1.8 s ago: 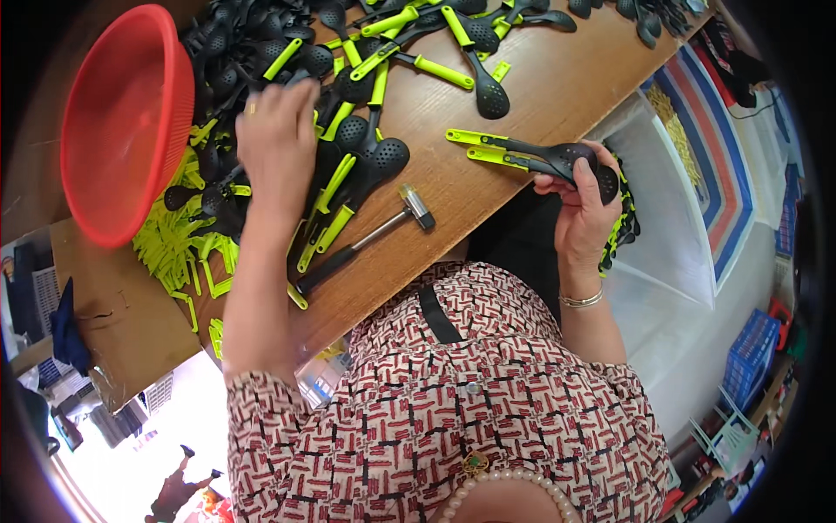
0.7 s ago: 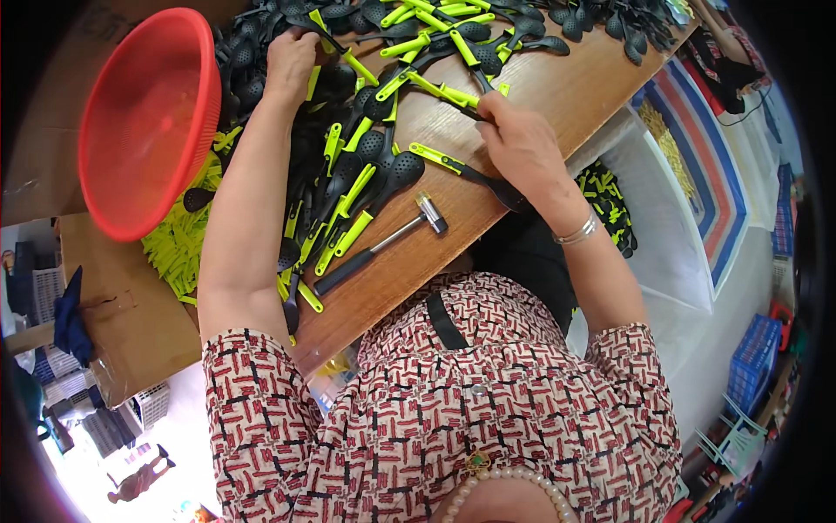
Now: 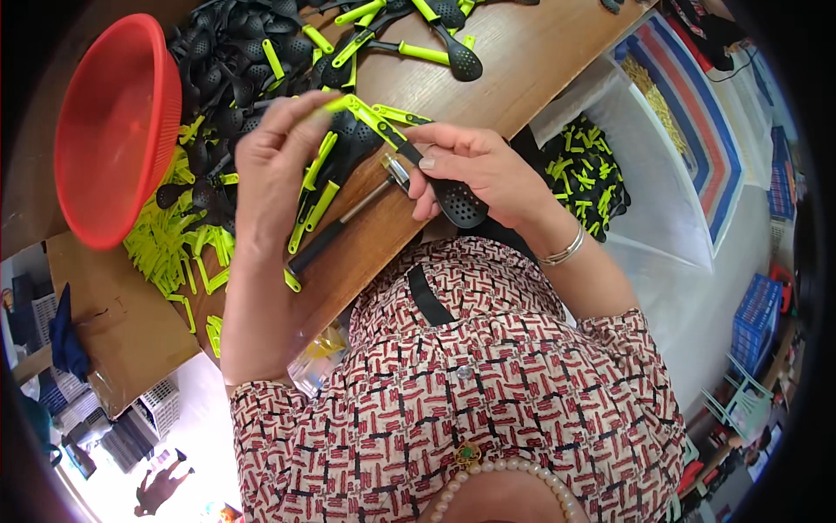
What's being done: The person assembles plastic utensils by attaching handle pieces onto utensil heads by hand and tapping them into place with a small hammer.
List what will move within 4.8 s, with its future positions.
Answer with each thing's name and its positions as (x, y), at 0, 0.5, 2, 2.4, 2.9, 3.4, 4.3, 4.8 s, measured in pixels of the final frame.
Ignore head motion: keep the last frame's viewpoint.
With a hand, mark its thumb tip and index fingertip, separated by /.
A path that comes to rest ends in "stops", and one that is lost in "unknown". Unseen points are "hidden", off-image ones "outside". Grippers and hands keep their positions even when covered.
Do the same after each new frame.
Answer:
black slotted spoon with green handle: (413, 154) (404, 168) (399, 186) (403, 188) (407, 201) (409, 202) (422, 211) (555, 156)
green plastic handle piece: (334, 105) (325, 146) (368, 199) (373, 194) (378, 197) (385, 197) (387, 206) (536, 127)
left hand: (320, 113)/(330, 97) (316, 151)/(323, 137) (354, 218)/(364, 211) (357, 208)/(365, 195) (363, 199)/(366, 185) (369, 199)/(374, 180) (398, 212)/(373, 201) (361, 216)/(340, 193)
right hand: (426, 157)/(400, 139) (417, 176)/(391, 156) (412, 204)/(393, 174) (412, 209)/(390, 182) (417, 215)/(404, 197) (407, 214)/(404, 202) (433, 220)/(428, 205) (551, 152)/(542, 150)

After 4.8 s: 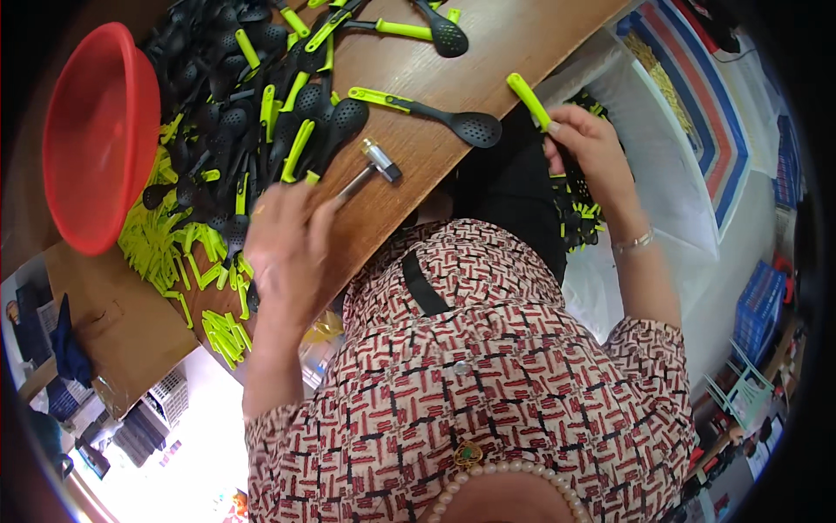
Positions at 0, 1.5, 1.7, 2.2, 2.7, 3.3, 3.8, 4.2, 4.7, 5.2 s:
black slotted spoon with green handle: (550, 129) (511, 115) (512, 117) hidden hidden hidden hidden hidden hidden hidden
black slotted spoon with green handle: (425, 111) (425, 111) (425, 111) (425, 111) (446, 78) (449, 89) (450, 98) stops
small hammer: (347, 191) (465, 114) (460, 124) (309, 112) (340, 197) (337, 213) stops
green plastic handle piece: (528, 99) (482, 81) (481, 82) hidden hidden hidden hidden hidden hidden hidden
green plastic handle piece: (452, 17) (452, 17) (452, 17) (452, 17) (452, 17) (452, 17) (416, 8) (422, 77) (421, 95) (424, 100)
left hand: (342, 208)/(318, 185) (419, 156)/(425, 122) (402, 156)/(407, 125) (294, 169)/(285, 147) (323, 207)/(309, 181) outside (424, 5)/outside (411, 91)/(422, 72) (416, 107)/(418, 89) (408, 105)/(412, 89)
right hand: (546, 125)/(536, 123) (509, 102)/(501, 107) (510, 103)/(500, 107) (469, 101)/(473, 88) (458, 88)/(463, 79) (467, 107)/(459, 93) (458, 106)/(458, 103) (448, 102)/(445, 88) (445, 101)/(442, 90) (443, 98)/(449, 95)

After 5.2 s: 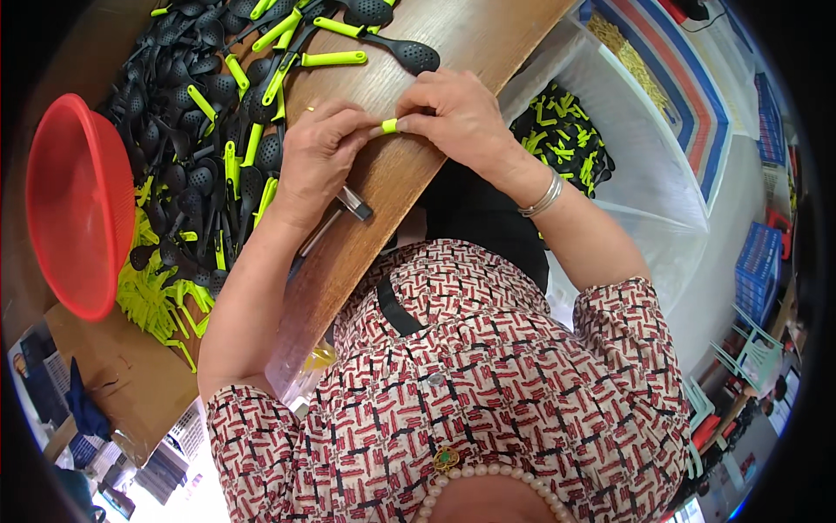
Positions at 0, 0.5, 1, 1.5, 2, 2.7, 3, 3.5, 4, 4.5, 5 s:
black slotted spoon with green handle: (398, 126) (408, 130) (445, 142) (443, 158) (442, 157) (451, 154) (453, 153) (447, 151) (427, 185) (434, 191) hidden
small hammer: (320, 230) (320, 230) (324, 209) (394, 161) (372, 145) (400, 170) (390, 152) (327, 203) (288, 257) stops
green plastic handle piece: (384, 127) (382, 130) (433, 109) (411, 129) (416, 132) (421, 123) (424, 123) (424, 121) (398, 170) (410, 190) hidden
left hand: (368, 134)/(370, 118) (363, 151)/(358, 137) (320, 208)/(317, 201) (384, 181)/(382, 169) (354, 163)/(352, 167) (389, 178)/(382, 180) (383, 169)/(381, 172) (323, 210)/(318, 196) (389, 177)/(374, 148) (397, 200)/(391, 185) (337, 148)/(328, 123)
right hand: (401, 122)/(406, 118) (418, 129)/(418, 123) (444, 151)/(447, 137) (436, 159)/(443, 169) (434, 157)/(439, 167) (445, 154)/(451, 161) (444, 152)/(451, 159) (441, 151)/(444, 160) (431, 192)/(439, 181) (440, 197)/(445, 184) (563, 141)/(564, 105)

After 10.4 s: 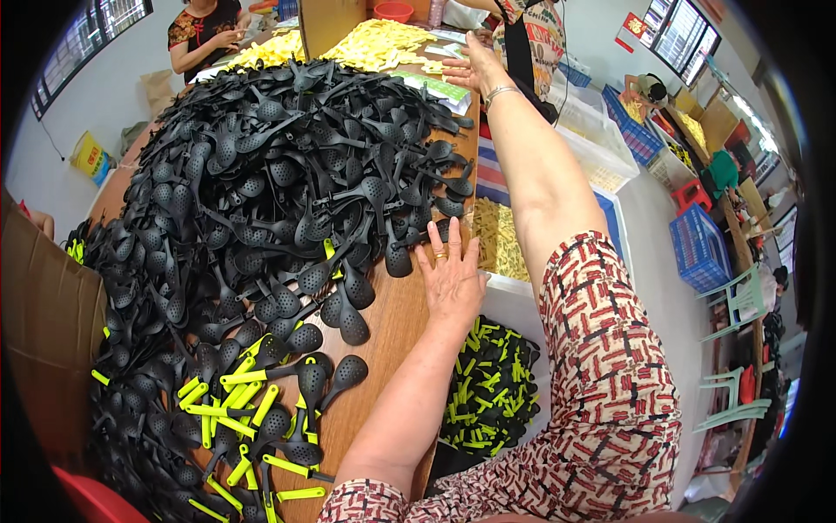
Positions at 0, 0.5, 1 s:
right hand: (466, 32)/(461, 48) (477, 41)/(470, 52) (480, 47)/(477, 59)

